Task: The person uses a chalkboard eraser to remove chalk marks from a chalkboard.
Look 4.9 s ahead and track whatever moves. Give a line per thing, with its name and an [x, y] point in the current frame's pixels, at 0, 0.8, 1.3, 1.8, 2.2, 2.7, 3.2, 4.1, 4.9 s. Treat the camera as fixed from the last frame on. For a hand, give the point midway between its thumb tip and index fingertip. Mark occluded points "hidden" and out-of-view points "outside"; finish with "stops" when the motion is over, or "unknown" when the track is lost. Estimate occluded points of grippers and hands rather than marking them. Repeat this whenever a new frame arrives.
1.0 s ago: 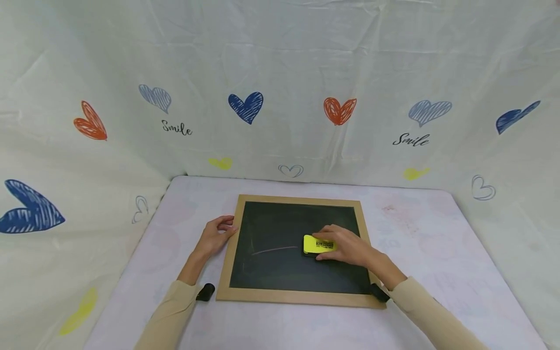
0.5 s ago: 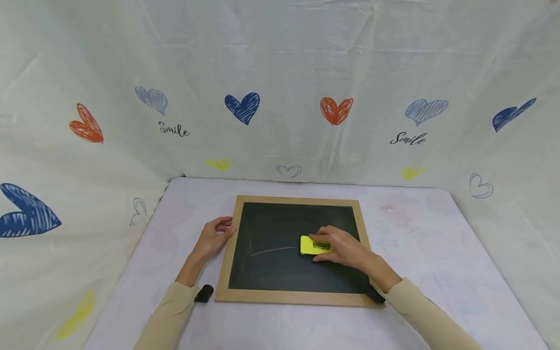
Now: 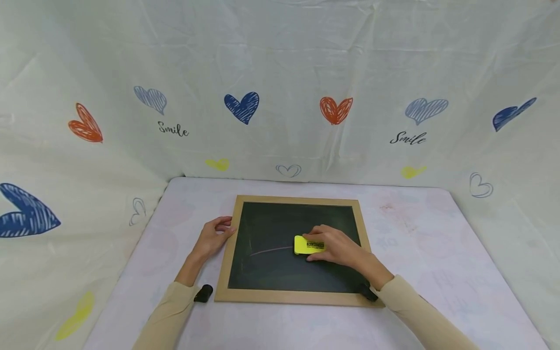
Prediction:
yellow chalkboard eraser: [310, 245] [298, 245] [288, 246] [277, 247] [267, 249] [259, 252] [272, 250] [301, 246] [314, 243]
right hand: [303, 252] [290, 250] [281, 251] [269, 253] [259, 256] [252, 259] [265, 256] [294, 252] [308, 248]

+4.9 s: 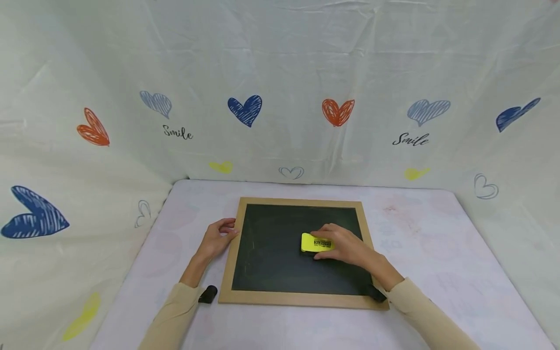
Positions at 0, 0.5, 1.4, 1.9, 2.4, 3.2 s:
yellow chalkboard eraser: [317, 244] [329, 236] [355, 226] [371, 218] [384, 213] [404, 209]
right hand: [311, 250] [322, 240] [350, 230] [368, 221] [383, 214] [403, 211]

